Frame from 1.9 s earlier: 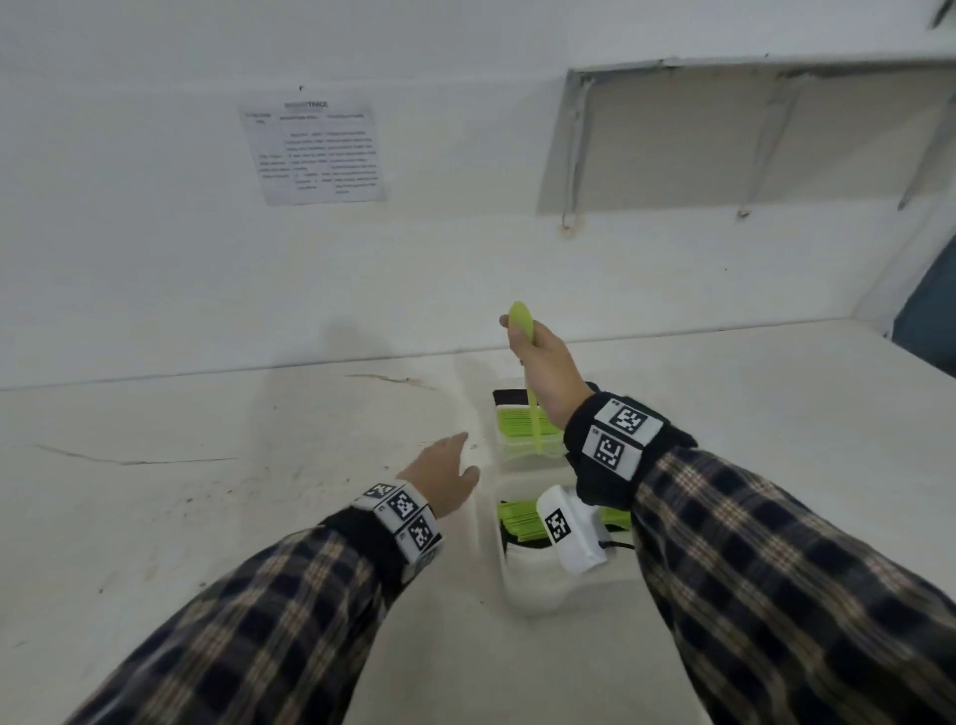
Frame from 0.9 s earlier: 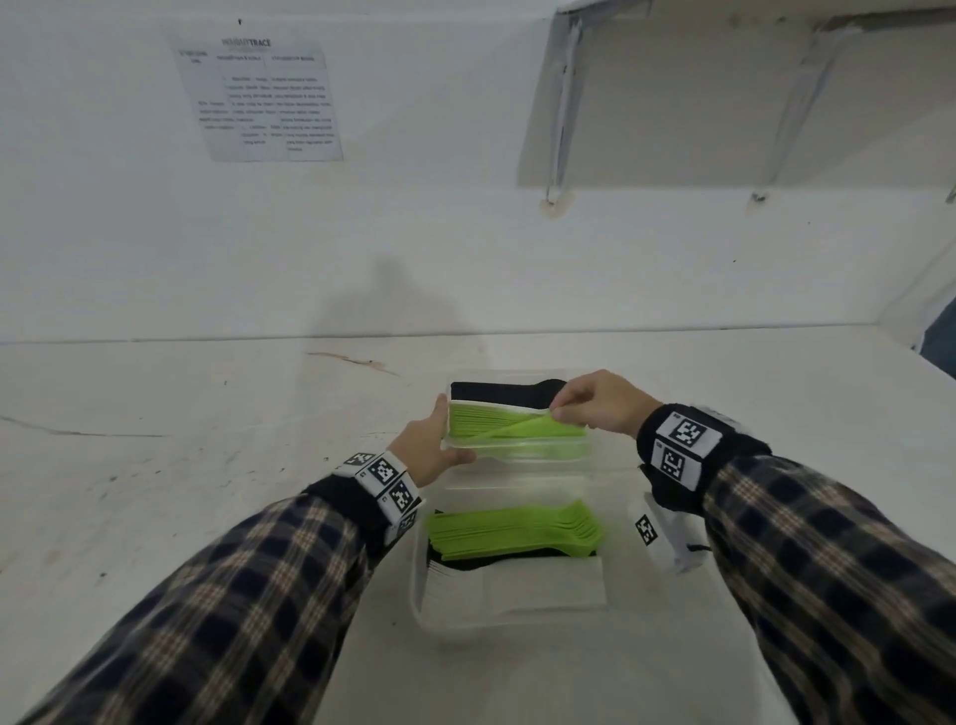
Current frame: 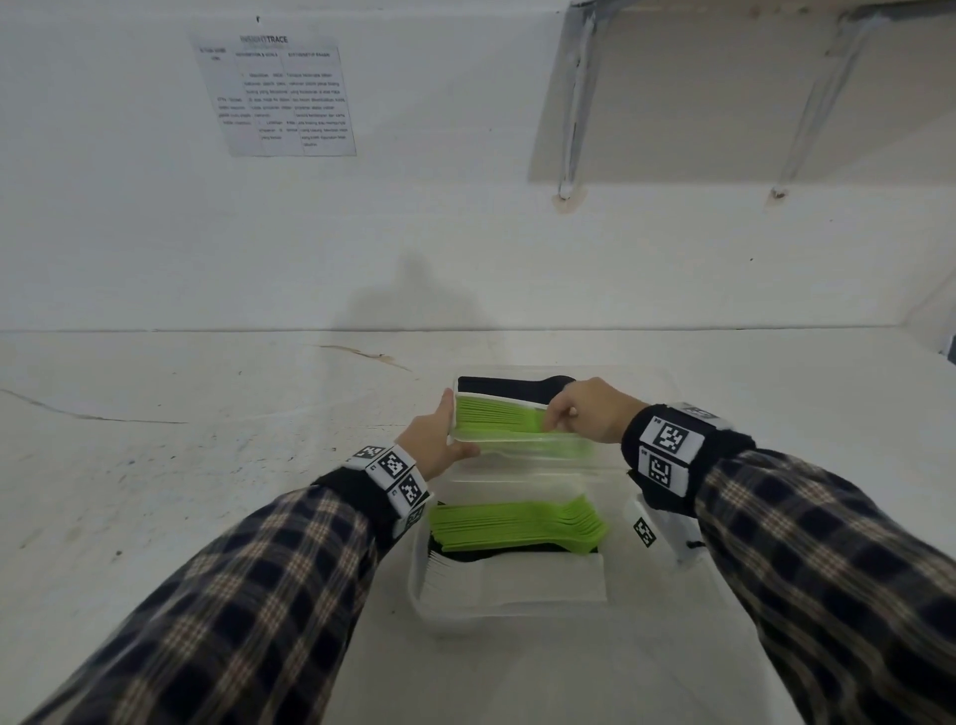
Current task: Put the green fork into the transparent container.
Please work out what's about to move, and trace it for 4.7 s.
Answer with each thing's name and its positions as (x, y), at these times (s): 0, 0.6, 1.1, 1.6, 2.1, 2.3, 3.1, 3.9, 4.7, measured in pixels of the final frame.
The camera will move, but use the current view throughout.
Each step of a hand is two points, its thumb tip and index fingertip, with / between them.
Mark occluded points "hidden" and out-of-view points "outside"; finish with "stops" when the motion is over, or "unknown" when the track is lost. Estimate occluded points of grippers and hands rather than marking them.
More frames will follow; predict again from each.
transparent container of forks: (556, 547) (556, 547) (556, 547) (556, 547) (556, 547) (556, 547) (568, 537) (485, 503) (231, 518)
left hand: (481, 446)/(447, 385) (487, 456)/(453, 379) (499, 456)/(452, 370) (491, 458)/(449, 372) (444, 446)/(432, 442) (449, 454)/(436, 452) (424, 521)/(444, 530) (331, 494)/(336, 522) (87, 499)/(110, 511)
right hand: (572, 415)/(544, 427) (553, 426)/(534, 401) (549, 426)/(534, 388) (557, 412)/(548, 385) (647, 418)/(631, 391) (671, 421)/(655, 395) (726, 551)/(732, 503) (647, 509)/(641, 465) (349, 520)/(377, 496)

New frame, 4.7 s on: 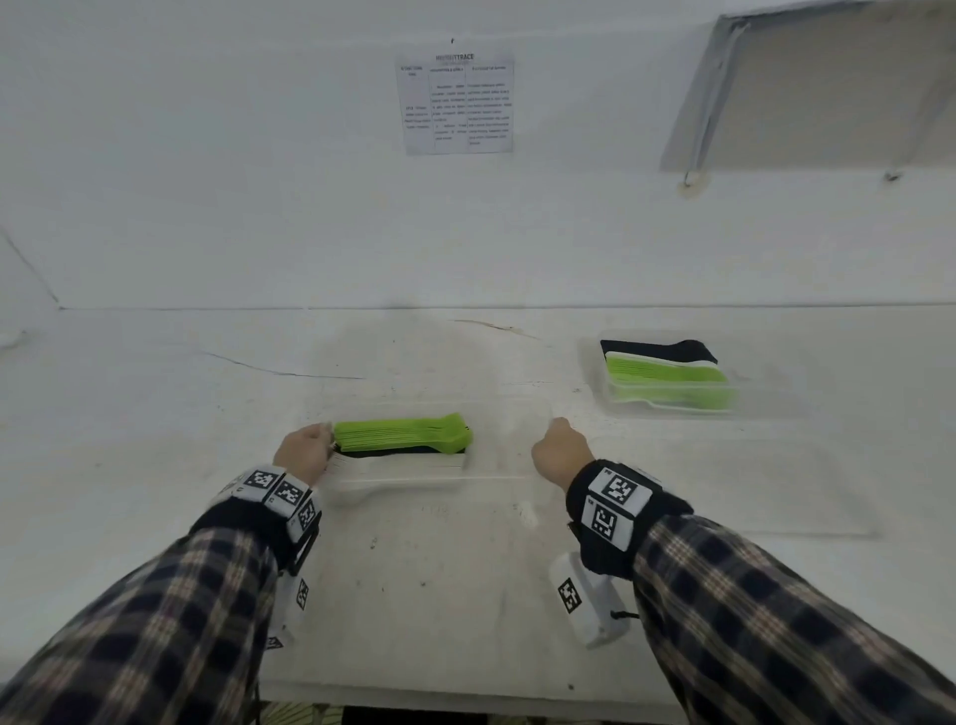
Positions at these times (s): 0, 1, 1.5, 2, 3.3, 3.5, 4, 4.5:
transparent plastic lid: (762, 487) (749, 487) (753, 427) (562, 376) (423, 443) stops
left hand: (327, 427)/(333, 440) (609, 460)/(584, 451) (600, 405)/(589, 413) (387, 330)/(393, 350) (318, 462)/(307, 467) (317, 460)/(306, 465) (313, 461)/(303, 461) (318, 464)/(310, 470)
right hand: (546, 444)/(556, 430) (848, 462)/(841, 456) (874, 428)/(860, 418) (696, 350)/(682, 342) (556, 437)/(559, 449) (557, 436)/(557, 448) (552, 445)/(556, 454) (549, 442)/(557, 447)

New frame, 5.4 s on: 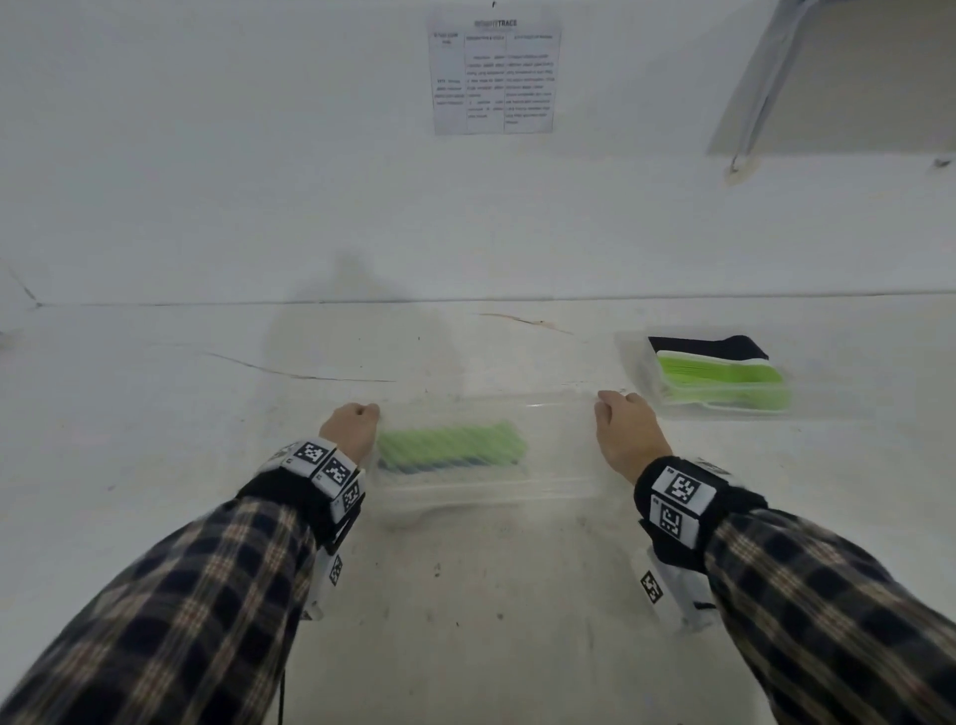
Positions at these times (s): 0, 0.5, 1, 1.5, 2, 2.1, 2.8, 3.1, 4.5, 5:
transparent container of forks: (490, 463) (491, 463) (493, 465) (493, 465) (497, 463) (498, 462) (471, 364) (465, 350) (462, 329) (463, 330)
transparent plastic lid: (490, 444) (491, 445) (493, 448) (493, 448) (497, 446) (497, 446) (471, 351) (465, 338) (462, 317) (463, 315)
left hand: (370, 407)/(373, 433) (366, 414)/(367, 428) (364, 413)/(354, 451) (360, 437)/(344, 489) (357, 436)/(364, 461) (363, 435)/(374, 463) (369, 340)/(373, 355) (371, 327)/(373, 341) (374, 319)/(365, 317) (402, 354)/(383, 346)
right hand: (605, 400)/(602, 400) (598, 394)/(601, 415) (604, 401)/(614, 413) (622, 425)/(625, 438) (619, 427)/(611, 447) (620, 422)/(611, 435) (569, 330)/(563, 341) (559, 321)/(551, 334) (542, 307)/(555, 295) (561, 341)/(568, 327)

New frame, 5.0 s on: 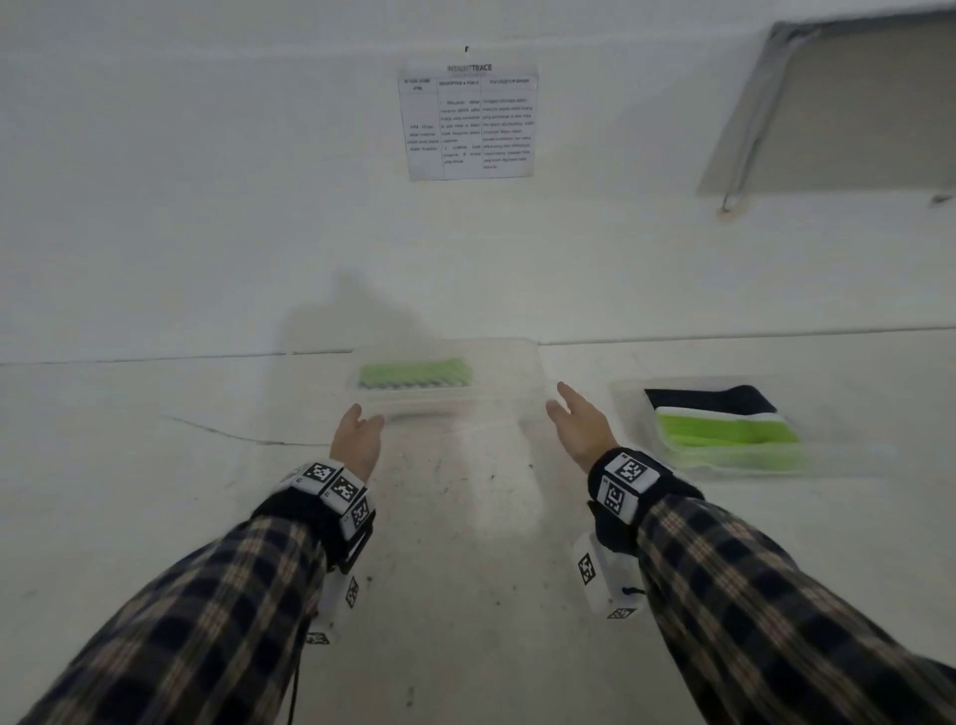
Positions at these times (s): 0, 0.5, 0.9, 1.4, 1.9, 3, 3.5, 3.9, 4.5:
transparent container of spoons: (759, 429) (759, 429) (758, 429) (746, 422) (580, 491) (536, 535) stops
transparent plastic lid: hidden hidden hidden hidden (780, 442) (780, 442) (780, 442) (780, 441) (793, 348)
left hand: (377, 417)/(356, 406) (606, 411)/(588, 404) (664, 409)/(670, 427) (631, 414)/(633, 418) (435, 483)/(440, 480) (681, 383)/(660, 393) (688, 406)/(668, 417) (673, 436)/(648, 443) (650, 381)/(640, 351)
right hand: (551, 400)/(559, 382) (838, 388)/(829, 359) (903, 419)/(905, 405) (902, 416)/(870, 420) (725, 487)/(721, 500) (861, 421)/(849, 411) (874, 426)/(863, 412) (872, 434)/(855, 414) (919, 381)/(898, 369)

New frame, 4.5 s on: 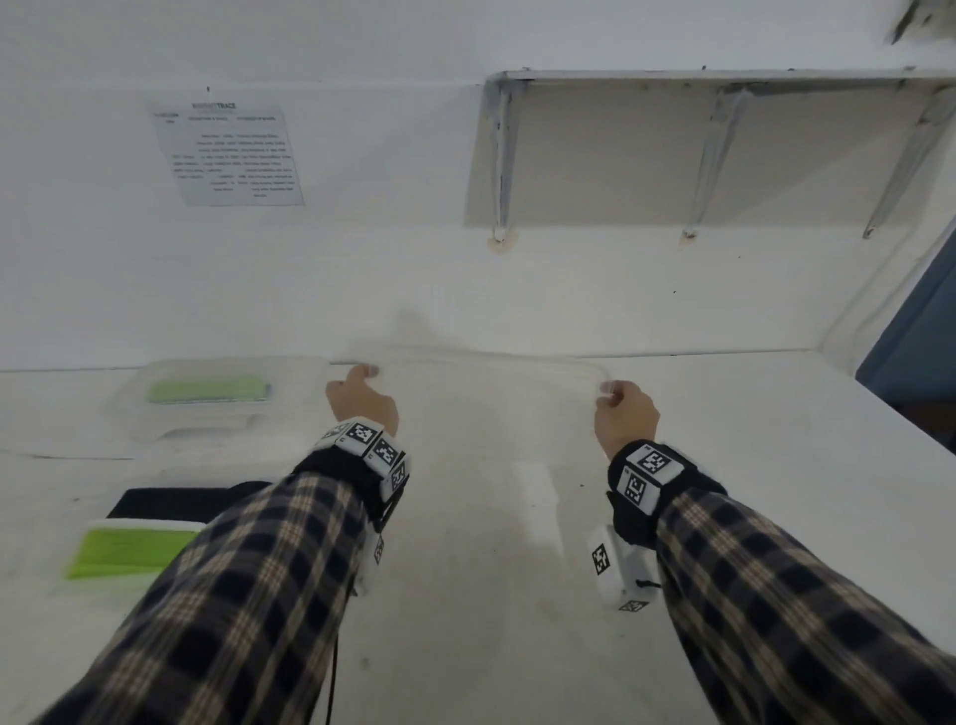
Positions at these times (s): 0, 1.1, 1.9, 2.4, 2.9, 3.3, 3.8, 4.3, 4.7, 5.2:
transparent container of spoons: (194, 531) (194, 531) (194, 531) (194, 531) (194, 531) (194, 531) (194, 531) (236, 541) (261, 537) (257, 536)
transparent plastic lid: (485, 368) (199, 519) (197, 526) (192, 530) (188, 531) (191, 532) (183, 535) (222, 520) (250, 517) (244, 516)
left hand: (362, 397)/(370, 369) (50, 548)/(84, 526) (67, 554)/(60, 564) (67, 563)/(43, 568) (67, 557)/(43, 564) (59, 572)/(45, 569) (48, 575)/(44, 566) (118, 478)/(98, 505) (149, 458)/(144, 489) (145, 461)/(138, 490)
right hand: (614, 399)/(609, 388) (337, 506)/(356, 474) (351, 523)/(360, 498) (351, 538)/(358, 551) (353, 542)/(364, 549) (342, 551)/(357, 558) (355, 539)/(355, 557) (365, 472)/(378, 492) (360, 453)/(389, 478) (358, 452)/(385, 473)

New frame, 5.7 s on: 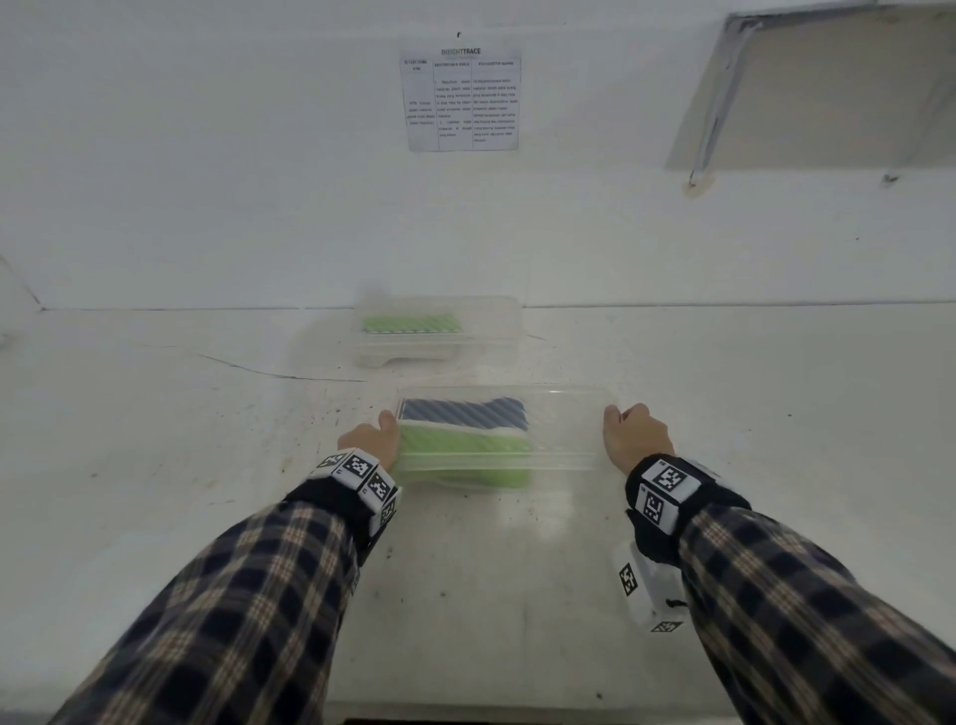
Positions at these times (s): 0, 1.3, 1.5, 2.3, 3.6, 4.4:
transparent container of spoons: (503, 442) (517, 435) (577, 408) (639, 329) (635, 328) (648, 322)
transparent plastic lid: (503, 426) (522, 418) (585, 391) (648, 311) (640, 313) (649, 310)
left hand: (385, 413)/(369, 452) (398, 406)/(396, 433) (463, 384)/(457, 408) (551, 312)/(546, 324) (557, 321)/(536, 316) (532, 344)/(510, 332)
right hand: (614, 407)/(627, 421) (631, 402)/(624, 421) (689, 376)/(684, 393) (730, 306)/(719, 318) (711, 312)/(711, 311) (647, 337)/(647, 321)

